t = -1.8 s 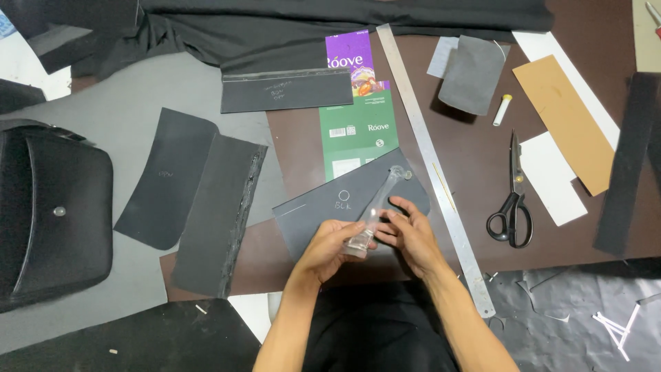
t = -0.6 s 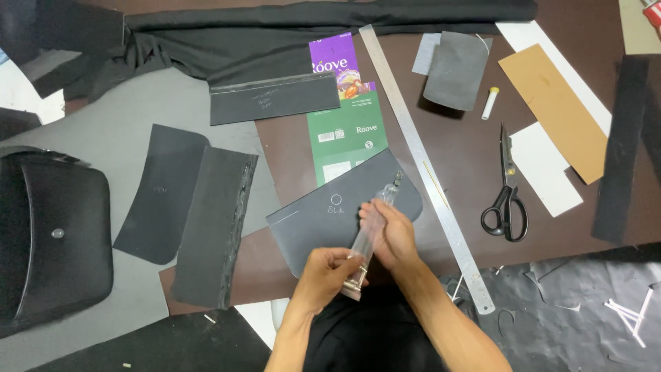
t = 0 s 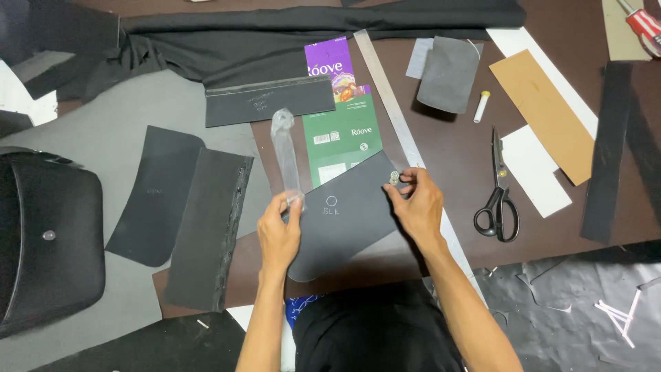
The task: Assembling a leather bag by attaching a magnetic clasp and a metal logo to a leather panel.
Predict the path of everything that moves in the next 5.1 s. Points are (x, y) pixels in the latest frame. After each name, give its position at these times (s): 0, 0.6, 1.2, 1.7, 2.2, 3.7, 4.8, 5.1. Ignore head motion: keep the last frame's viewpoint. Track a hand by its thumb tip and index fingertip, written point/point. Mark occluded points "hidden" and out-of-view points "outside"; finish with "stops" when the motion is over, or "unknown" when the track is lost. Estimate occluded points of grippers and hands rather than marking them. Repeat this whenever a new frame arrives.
clear plastic hardware sleeve: (287, 160) (298, 141) stops
round silver magnetic clasp half: (395, 179) (379, 213) (370, 220) (382, 211) (347, 204) (328, 199) stops
round metal magnetic clasp half with washer: (395, 176) (371, 212) (343, 195) (358, 182) (353, 174) stops
left hand: (300, 200)/(298, 194) (378, 222)/(374, 207) (341, 196)/(343, 194) (360, 181)/(361, 181) (312, 207)/(314, 199) (326, 200)/(323, 201) stops
right hand: (388, 186)/(403, 175) (375, 211)/(382, 210) (373, 221)/(378, 215) (387, 214)/(385, 205) (349, 209)/(350, 199) (332, 196)/(331, 197) (333, 196)/(331, 195) (345, 202)/(338, 195)

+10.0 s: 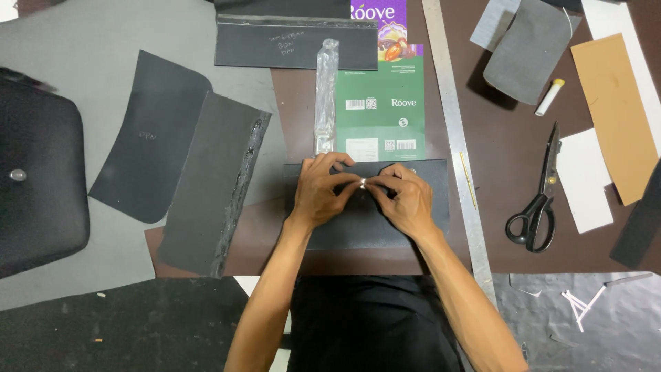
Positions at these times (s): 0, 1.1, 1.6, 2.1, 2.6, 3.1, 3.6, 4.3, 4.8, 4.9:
right hand: (369, 185)/(370, 184) (369, 185)/(369, 184) (370, 186)/(369, 184) (386, 182)/(368, 183) (384, 188)/(370, 184) (385, 188)/(370, 185) (384, 186)/(370, 184) (386, 178)/(368, 184) stops

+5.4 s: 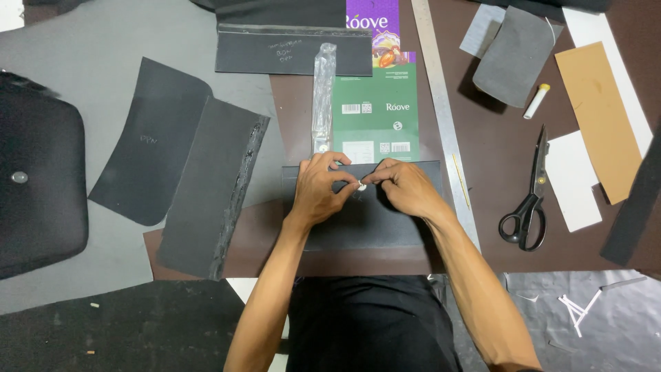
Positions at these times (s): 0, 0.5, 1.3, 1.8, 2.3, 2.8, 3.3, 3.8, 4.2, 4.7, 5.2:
left hand: (358, 187)/(354, 186) (358, 186)/(354, 186) (358, 187)/(353, 186) (357, 187)/(354, 185) (360, 184)/(352, 185) (359, 183)/(353, 185) (360, 185)/(354, 185) (360, 184)/(355, 184) (360, 184)/(356, 183) (359, 184)/(354, 183) (352, 200)/(346, 183)
right hand: (386, 182)/(365, 182) (387, 183)/(365, 183) (371, 189)/(364, 184) (368, 184)/(367, 182) (369, 189)/(366, 185) stops

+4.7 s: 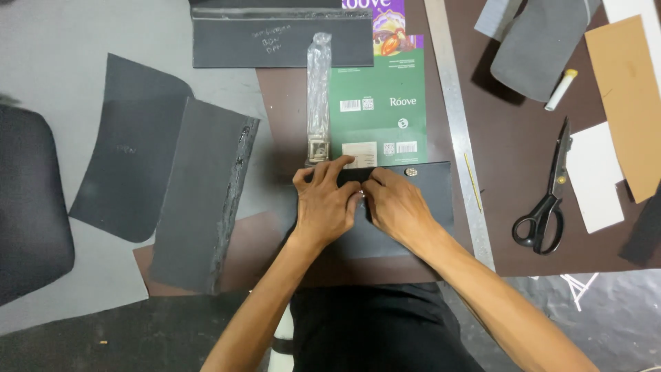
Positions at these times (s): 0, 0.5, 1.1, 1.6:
round silver magnetic clasp half: (362, 193) (362, 193) (420, 189) (493, 171)
left hand: (360, 191)/(354, 189) (352, 208)/(346, 191) (350, 207)/(345, 191) (353, 205)/(350, 169)
right hand: (368, 192)/(372, 194) (371, 195)/(370, 192) (424, 194)/(426, 192) (498, 178)/(497, 177)

